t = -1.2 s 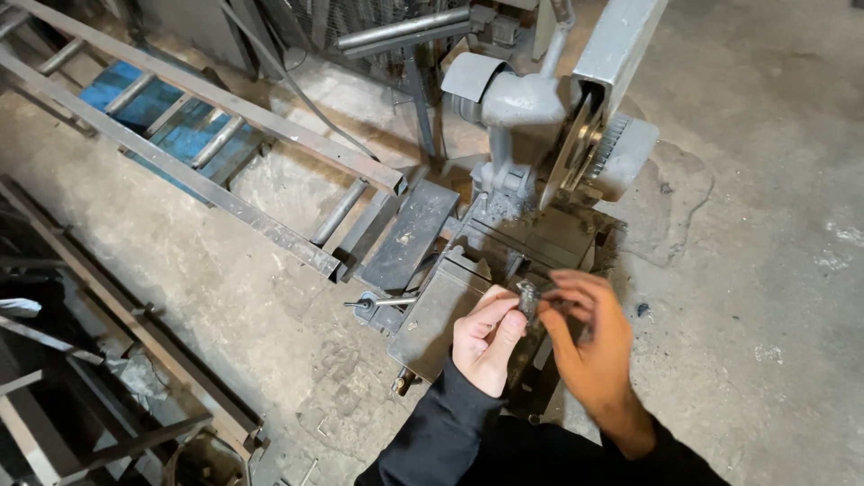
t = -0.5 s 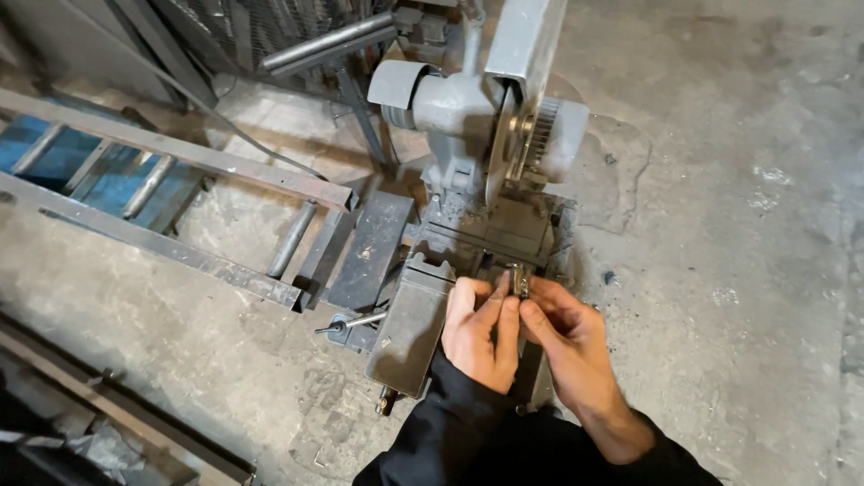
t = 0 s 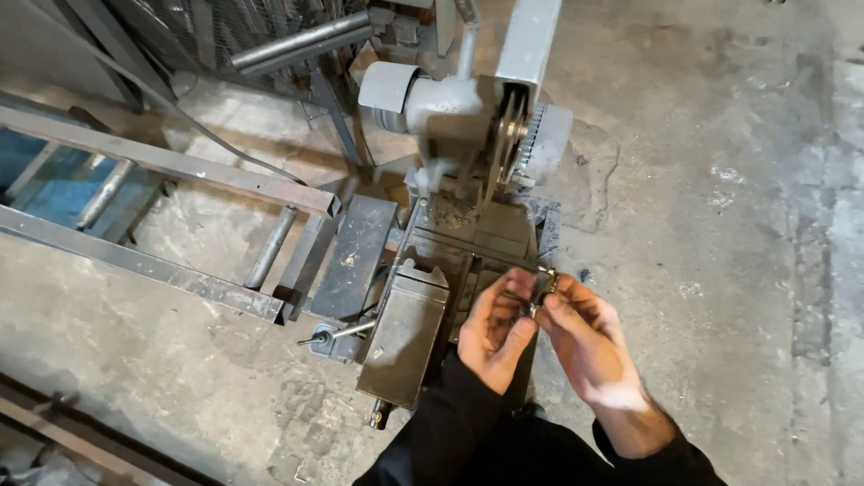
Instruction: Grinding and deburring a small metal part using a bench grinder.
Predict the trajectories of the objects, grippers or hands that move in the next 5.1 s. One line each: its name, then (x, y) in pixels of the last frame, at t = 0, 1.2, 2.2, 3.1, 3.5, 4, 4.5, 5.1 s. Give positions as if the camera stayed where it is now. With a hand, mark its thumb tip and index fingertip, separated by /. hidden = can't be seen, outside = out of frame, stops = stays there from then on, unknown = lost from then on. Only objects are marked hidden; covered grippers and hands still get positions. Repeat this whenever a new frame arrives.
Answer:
small metal part: (543, 288) (505, 295) (503, 243) (496, 231) stops
left hand: (531, 326)/(513, 280) (502, 319)/(473, 315) (483, 232)/(473, 254) stops
right hand: (551, 303)/(542, 299) (521, 291)/(508, 288) (518, 227)/(506, 240) (508, 217)/(507, 234) (511, 217)/(507, 234) (511, 217)/(504, 231) stops

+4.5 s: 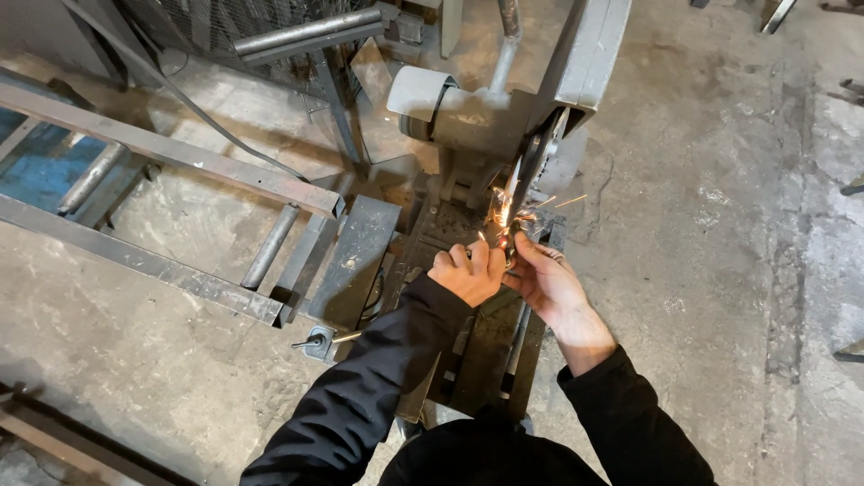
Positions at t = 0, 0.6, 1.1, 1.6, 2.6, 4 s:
small metal part: (509, 244) (508, 244) (507, 245) (506, 244) (506, 246) (520, 283)
left hand: (488, 247)/(482, 261) (491, 242)/(480, 262) (490, 244)/(481, 264) (486, 243)/(480, 255) (492, 241)/(478, 262) (533, 289)/(514, 288)
right hand: (520, 230)/(508, 240) (520, 230)/(507, 239) (520, 234)/(507, 242) (519, 228)/(509, 241) (520, 230)/(508, 242) (530, 260)/(523, 276)

